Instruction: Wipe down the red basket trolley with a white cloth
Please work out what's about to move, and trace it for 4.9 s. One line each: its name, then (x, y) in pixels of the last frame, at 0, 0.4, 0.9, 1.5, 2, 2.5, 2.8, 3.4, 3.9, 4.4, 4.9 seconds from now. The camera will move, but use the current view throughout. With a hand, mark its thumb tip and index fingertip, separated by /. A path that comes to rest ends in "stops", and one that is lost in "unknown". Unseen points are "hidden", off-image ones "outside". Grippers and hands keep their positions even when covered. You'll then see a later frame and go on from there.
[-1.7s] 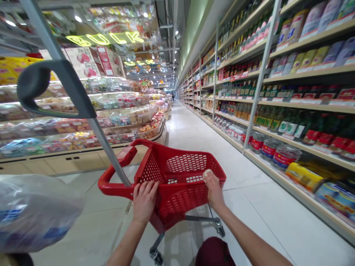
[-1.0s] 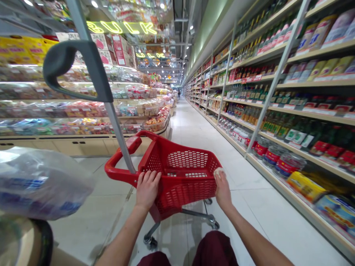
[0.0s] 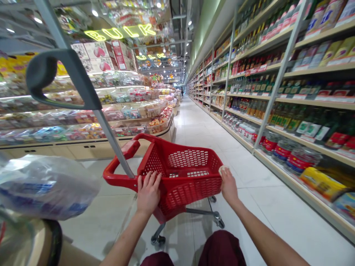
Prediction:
red basket trolley: (175, 181) (176, 180) (176, 178) (179, 177) stops
white cloth: (222, 170) (219, 169) (200, 169) (215, 166) (198, 168) (222, 166) (217, 166) (184, 169) (153, 170) (152, 175) (159, 199)
left hand: (156, 186)/(161, 173) (159, 190)/(166, 175) (161, 188)/(168, 175) (166, 189)/(171, 174) (166, 189)/(173, 173) (167, 190)/(173, 174) (165, 190)/(172, 174) (170, 191)/(174, 176) (136, 191)/(139, 175) (123, 190)/(130, 170) (124, 190)/(129, 170)
right hand: (217, 179)/(210, 169) (214, 178)/(208, 168) (211, 181)/(204, 171) (213, 178)/(207, 167) (209, 180)/(202, 171) (216, 179)/(210, 167) (219, 178)/(212, 168) (195, 179)/(187, 171) (158, 186)/(150, 175) (155, 194)/(144, 190) (162, 205)/(151, 201)

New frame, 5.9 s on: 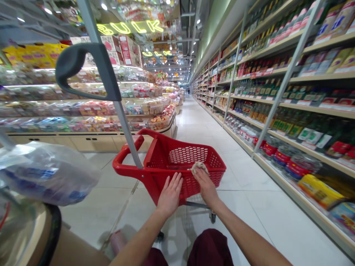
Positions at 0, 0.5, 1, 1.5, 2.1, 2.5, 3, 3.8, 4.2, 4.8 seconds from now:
white cloth: (199, 168) (205, 189) (214, 177) (224, 169) (214, 195) (191, 192) (124, 120) (124, 123) (127, 128) (140, 163)
left hand: (177, 194)/(183, 180) (191, 195)/(195, 181) (194, 194)/(199, 180) (195, 196)/(203, 182) (197, 196)/(199, 178) (195, 188)/(194, 190) (122, 172)/(126, 158) (129, 178)/(136, 163) (131, 179)/(137, 163) (133, 178)/(139, 163)
right hand: (202, 188)/(193, 180) (209, 192)/(200, 186) (220, 187)/(211, 179) (229, 183)/(221, 173) (219, 191)/(212, 184) (197, 191)/(194, 179) (140, 134)/(122, 125) (138, 141)/(122, 136) (142, 146)/(128, 142) (145, 163)/(134, 160)

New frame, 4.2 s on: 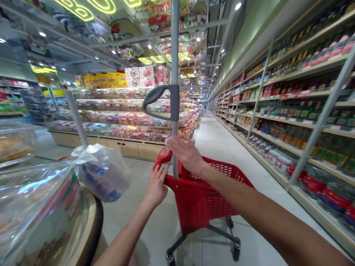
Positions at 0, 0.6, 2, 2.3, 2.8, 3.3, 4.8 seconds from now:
white cloth: (169, 142) (174, 174) (169, 150) (170, 141) (171, 162) (172, 152) (223, 189)
left hand: (161, 188)/(167, 173) (163, 188)/(169, 174) (163, 190)/(169, 175) (164, 189)/(169, 175) (164, 190)/(169, 176) (164, 190)/(170, 176) (193, 206)/(195, 188)
right hand: (178, 159)/(168, 153) (178, 175)/(168, 171) (178, 160)/(169, 154) (180, 160)/(171, 152) (179, 166)/(170, 160) (180, 165)/(171, 159) (225, 197)/(219, 188)

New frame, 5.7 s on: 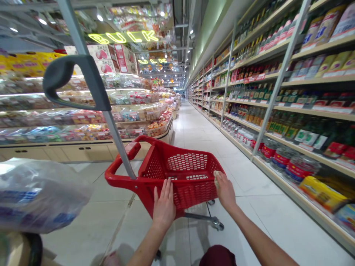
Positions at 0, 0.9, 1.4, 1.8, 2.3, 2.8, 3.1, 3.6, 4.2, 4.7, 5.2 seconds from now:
white cloth: (217, 175) (218, 207) (216, 189) (196, 183) (185, 183) (174, 205) (162, 210) (149, 182) (177, 173) (210, 175) (215, 176)
left hand: (170, 203)/(172, 184) (170, 203)/(172, 185) (170, 214)/(173, 194) unknown
right hand: (217, 185)/(211, 176) (223, 203)/(216, 196) (222, 199)/(214, 189) (205, 198)/(196, 190) (191, 200)/(183, 193) (177, 205)/(168, 201) (165, 206)/(157, 203) (155, 196)/(146, 189) (184, 184)/(177, 175) (208, 187)/(202, 175) (222, 187)/(216, 175)

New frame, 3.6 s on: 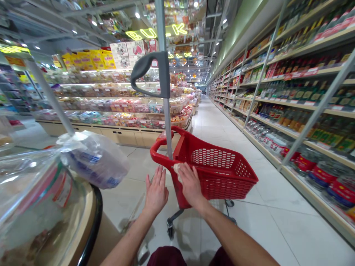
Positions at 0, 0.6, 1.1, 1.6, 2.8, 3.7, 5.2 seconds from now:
red basket trolley: (205, 174) (207, 175) (208, 174) (208, 173) (211, 174) (209, 165) (190, 173)
white cloth: (177, 168) (202, 165) (235, 174) (240, 176) (202, 172) (219, 166) (214, 163)
left hand: (163, 189)/(166, 171) (182, 177)/(187, 163) (190, 182)/(195, 167) (196, 183)/(198, 168) (175, 168)/(172, 161) (195, 166)/(194, 156) (213, 170)/(212, 158)
right hand: (182, 181)/(175, 173) (208, 176)/(201, 168) (232, 185)/(226, 173) (247, 189)/(241, 175) (204, 173)/(200, 163) (227, 177)/(219, 166) (220, 165)/(211, 157)

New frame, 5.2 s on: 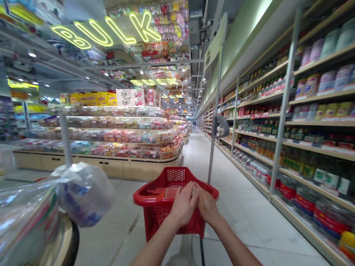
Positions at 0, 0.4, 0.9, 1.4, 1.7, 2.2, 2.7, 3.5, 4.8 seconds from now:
red basket trolley: (175, 199) (172, 204) (172, 209) (178, 208) (176, 205) (178, 199) (180, 197) (180, 196) (181, 191)
white cloth: (195, 188) (178, 189) (167, 194) (158, 193) (183, 197) (156, 190) (159, 187) (166, 183) (170, 182)
left hand: (194, 194)/(193, 184) (172, 197)/(176, 193) (167, 203)/(171, 192) (160, 196)/(163, 185) (178, 202)/(181, 194) (161, 195)/(163, 186) (160, 190)/(164, 183) (167, 187)/(169, 180) (173, 191)/(178, 183)
right hand: (200, 190)/(194, 183) (198, 190)/(197, 179) (204, 196)/(201, 181) (204, 199)/(204, 183) (200, 198)/(201, 183) (201, 195)/(198, 188) (203, 193)/(200, 186) (201, 189)/(200, 182) (200, 187)/(200, 177)

